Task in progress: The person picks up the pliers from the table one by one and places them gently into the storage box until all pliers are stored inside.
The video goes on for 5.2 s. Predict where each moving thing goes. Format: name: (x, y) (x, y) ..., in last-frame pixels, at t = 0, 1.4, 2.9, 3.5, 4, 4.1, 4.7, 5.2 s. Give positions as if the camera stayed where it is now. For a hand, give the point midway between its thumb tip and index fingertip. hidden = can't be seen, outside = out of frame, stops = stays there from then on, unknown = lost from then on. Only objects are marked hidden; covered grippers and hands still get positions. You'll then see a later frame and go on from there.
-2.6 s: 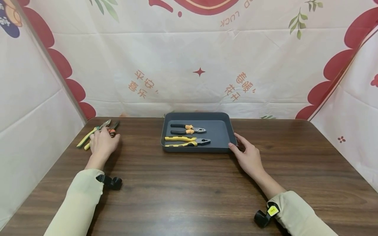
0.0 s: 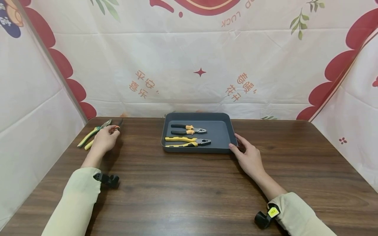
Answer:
orange and black needle-nose pliers: (115, 130) (149, 113) (187, 131) (189, 136) stops
left hand: (123, 128) (156, 112) (194, 132) (196, 137) (196, 139) (196, 139) (197, 141) (193, 128)

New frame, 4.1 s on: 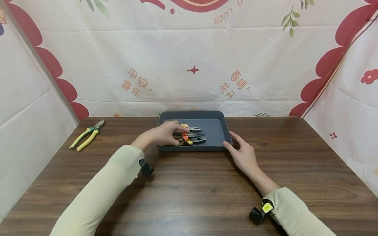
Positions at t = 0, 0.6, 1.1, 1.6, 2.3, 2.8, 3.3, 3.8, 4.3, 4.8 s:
left hand: (191, 138) (191, 140) (187, 127) (159, 114) (123, 120) (106, 125) (100, 130) (100, 131) (101, 131) (103, 130)

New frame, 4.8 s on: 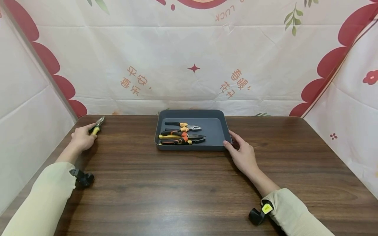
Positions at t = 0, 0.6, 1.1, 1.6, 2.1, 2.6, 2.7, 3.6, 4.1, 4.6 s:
yellow and green pliers: (94, 130) (105, 124) (117, 118) (134, 116) (152, 115) (167, 117) (170, 118) (179, 123) (180, 125) hidden
left hand: (101, 129) (114, 122) (123, 118) (140, 115) (160, 115) (177, 118) (180, 120) (186, 124) (188, 126) unknown

